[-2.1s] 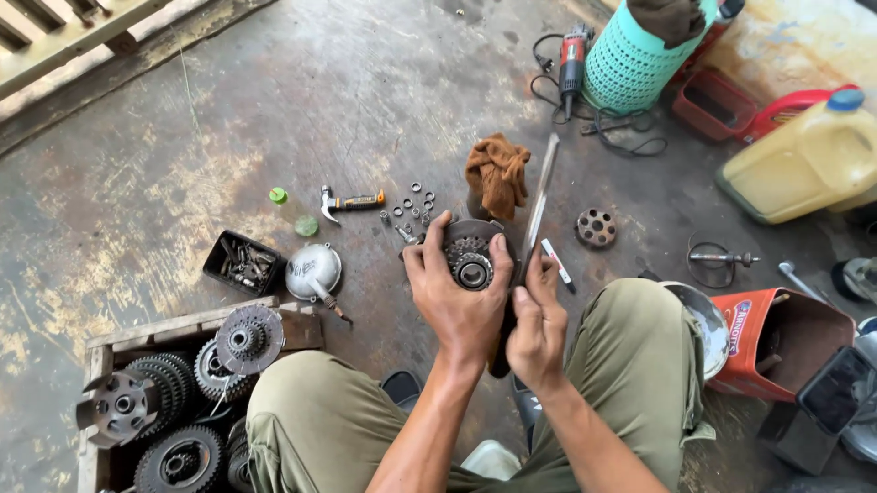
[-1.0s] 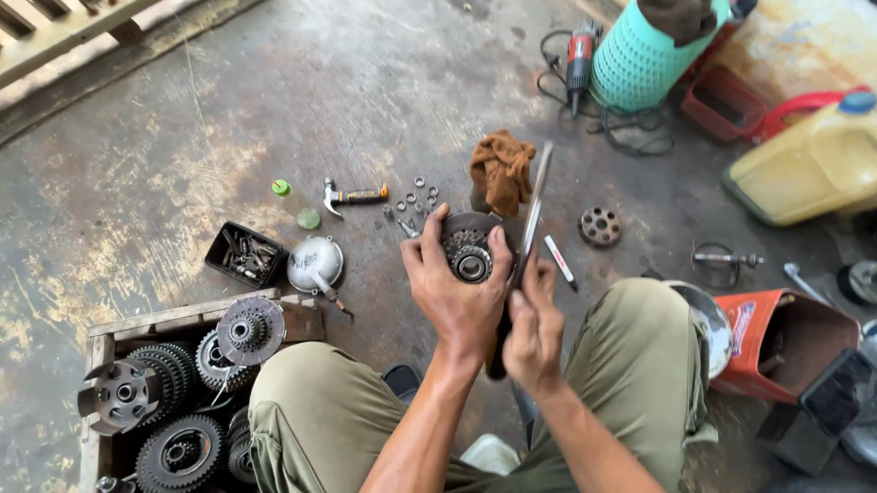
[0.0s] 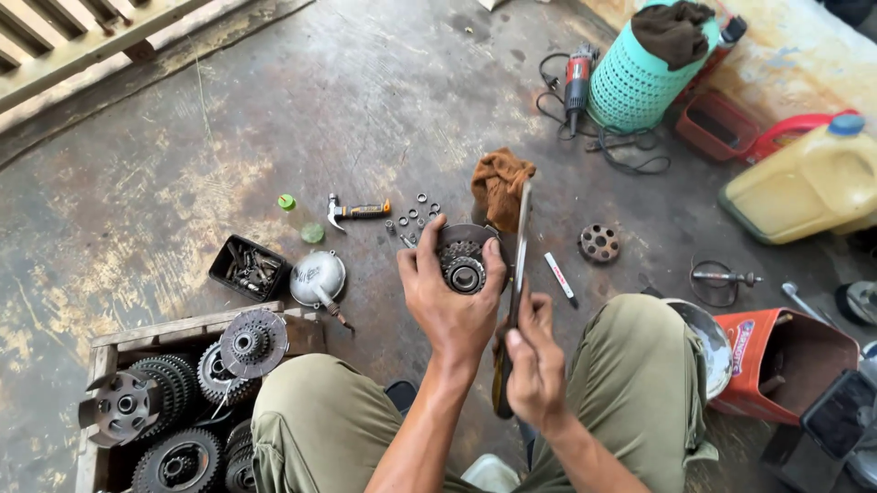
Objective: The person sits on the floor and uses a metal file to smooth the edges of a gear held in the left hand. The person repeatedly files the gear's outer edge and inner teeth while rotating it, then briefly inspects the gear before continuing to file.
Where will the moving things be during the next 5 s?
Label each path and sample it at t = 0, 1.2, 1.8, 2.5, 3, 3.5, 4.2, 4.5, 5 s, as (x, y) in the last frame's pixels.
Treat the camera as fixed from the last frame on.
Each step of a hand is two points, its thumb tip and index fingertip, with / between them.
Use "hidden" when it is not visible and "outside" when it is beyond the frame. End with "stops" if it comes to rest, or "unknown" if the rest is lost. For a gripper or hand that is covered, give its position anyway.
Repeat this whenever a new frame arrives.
round metal clutch gear: (465, 264) (470, 265) (467, 265) (473, 264) (461, 264) (459, 265) (459, 271) (479, 278) (486, 287)
metal file with yellow-black handle: (515, 297) (516, 298) (514, 294) (523, 272) (511, 292) (505, 302) (616, 281) (590, 262) (541, 262)
left hand: (496, 246)/(443, 219) (500, 249)/(451, 217) (499, 248)/(448, 218) (497, 248)/(447, 219) (487, 247)/(437, 218) (483, 247)/(432, 219) (466, 251)/(453, 228) (487, 251)/(487, 227) (492, 257)/(499, 229)
right hand: (513, 337)/(514, 282) (517, 332)/(520, 282) (511, 329)/(515, 277) (516, 314)/(519, 263) (501, 332)/(501, 281) (500, 342)/(499, 288) (587, 329)/(617, 263) (562, 298)/(599, 243) (494, 314)/(548, 230)

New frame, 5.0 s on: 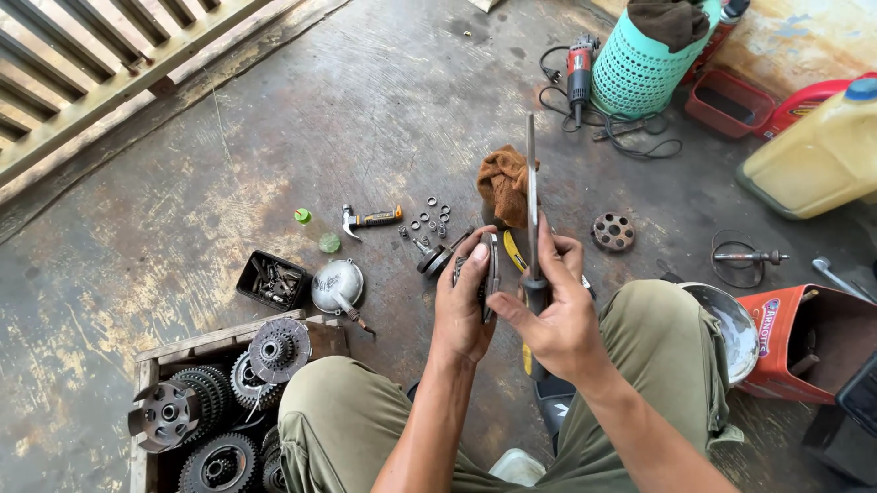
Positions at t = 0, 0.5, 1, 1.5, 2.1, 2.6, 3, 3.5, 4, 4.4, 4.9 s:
round metal clutch gear: (484, 275) (479, 273) (484, 266) (492, 267) (489, 275) (460, 261) (442, 253) (436, 253) (432, 252) (437, 252) (440, 255)
metal file with yellow-black handle: (532, 246) (536, 239) (523, 242) (528, 240) (531, 237) (509, 250) (490, 259) (489, 264) (492, 274) (498, 275) (502, 242)
left hand: (486, 246)/(494, 220) (459, 244)/(489, 236) (467, 245)/(494, 259) (484, 243)/(508, 262) (488, 244)/(486, 251) (492, 242)/(432, 235) (464, 231)/(408, 233) (462, 233)/(402, 234) (457, 227)/(399, 231) (460, 230)/(405, 235) (466, 231)/(408, 233)
right hand: (490, 298)/(537, 216) (509, 287)/(541, 213) (497, 302)/(530, 221) (499, 298)/(534, 218) (508, 290)/(536, 215) (513, 288)/(512, 228) (491, 298)/(495, 238) (494, 295)/(490, 245) (495, 305)/(491, 257) (500, 310)/(499, 262) (505, 276)/(505, 225)

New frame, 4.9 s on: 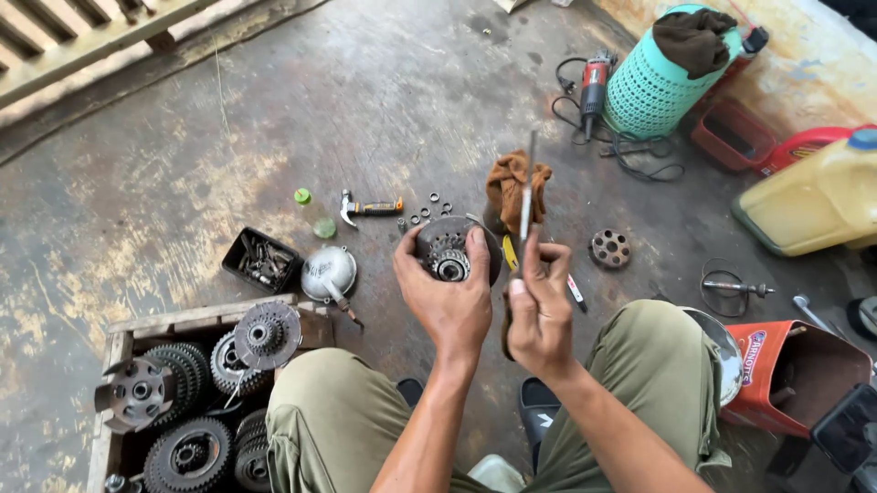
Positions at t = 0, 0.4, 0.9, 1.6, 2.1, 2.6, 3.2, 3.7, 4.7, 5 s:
metal file with yellow-black handle: (522, 249) (511, 250) (509, 283) (510, 281) (514, 252) (505, 281) (504, 278) (520, 257) (516, 267) (515, 258)
left hand: (484, 234)/(422, 229) (489, 233)/(428, 231) (469, 235)/(422, 231) (477, 235)/(421, 231) (490, 236)/(431, 228) (469, 234)/(420, 229) (481, 235)/(427, 227) (498, 239)/(439, 226) stops
right hand: (520, 284)/(527, 232) (509, 286)/(513, 235) (507, 318)/(505, 272) (514, 313)/(512, 267) (509, 288)/(518, 236) (506, 319)/(499, 274) (506, 316)/(503, 272) (521, 293)/(522, 244) stops

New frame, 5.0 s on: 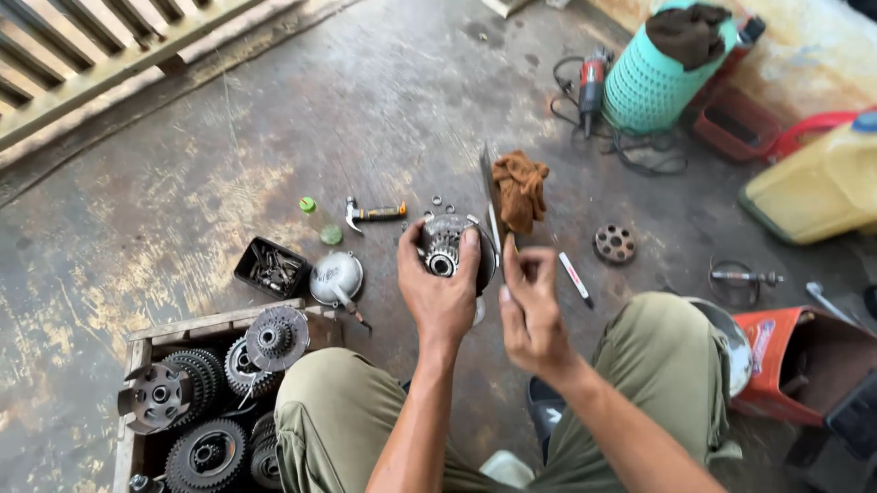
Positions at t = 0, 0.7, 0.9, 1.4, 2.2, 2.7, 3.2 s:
round metal clutch gear: (451, 253) (419, 274) (419, 275) (455, 269) (693, 298) (830, 320) (846, 322)
metal file with yellow-black handle: (499, 253) (497, 251) (464, 262) (507, 282) outside outside outside
left hand: (470, 239)/(426, 223) (414, 259)/(405, 249) (413, 260)/(403, 254) (454, 258)/(420, 241) (730, 283)/(677, 256) (875, 308)/(809, 279) outside/(836, 281)
right hand: (505, 293)/(499, 243) (486, 288)/(484, 241) (460, 308)/(456, 273) (480, 313)/(493, 274) outside outside outside

